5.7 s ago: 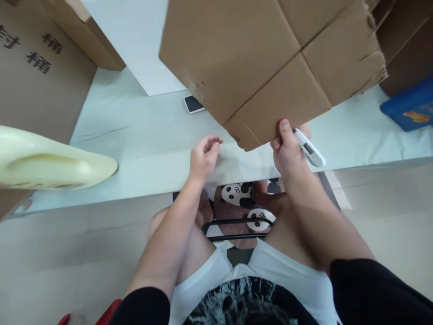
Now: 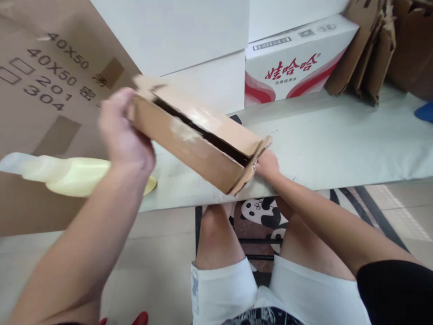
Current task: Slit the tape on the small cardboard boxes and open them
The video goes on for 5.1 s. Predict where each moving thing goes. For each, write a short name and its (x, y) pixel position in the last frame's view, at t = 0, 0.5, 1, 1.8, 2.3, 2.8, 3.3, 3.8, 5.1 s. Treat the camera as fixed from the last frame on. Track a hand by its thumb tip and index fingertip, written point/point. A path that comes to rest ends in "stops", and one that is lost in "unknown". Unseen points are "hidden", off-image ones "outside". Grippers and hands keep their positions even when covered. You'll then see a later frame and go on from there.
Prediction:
small taped cardboard box: (198, 135) (227, 154) (261, 174) (283, 155) (284, 177) (285, 176) (262, 146) (269, 171) (272, 168)
white utility knife: hidden (273, 152) (346, 242) (368, 178) (364, 195) (360, 210) (322, 205) (317, 221) (372, 183)

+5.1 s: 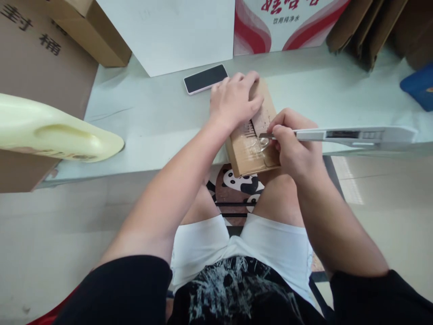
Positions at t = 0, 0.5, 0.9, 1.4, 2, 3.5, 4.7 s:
white utility knife: (345, 135) (339, 135) (332, 133) (329, 131) (324, 131) (340, 115) (309, 106)
right hand: (270, 126)/(272, 140) (270, 130)/(272, 139) (269, 132)/(272, 140) (267, 133)/(270, 141) (264, 136)/(270, 144) (268, 139)/(276, 151) (263, 142)/(276, 150)

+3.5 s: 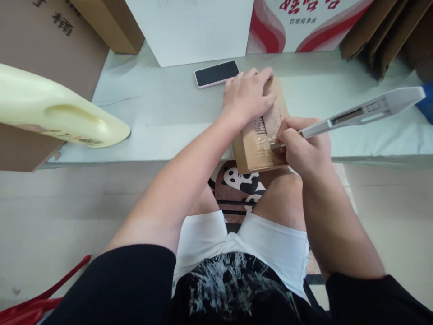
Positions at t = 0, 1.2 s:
white utility knife: (355, 115) (324, 105)

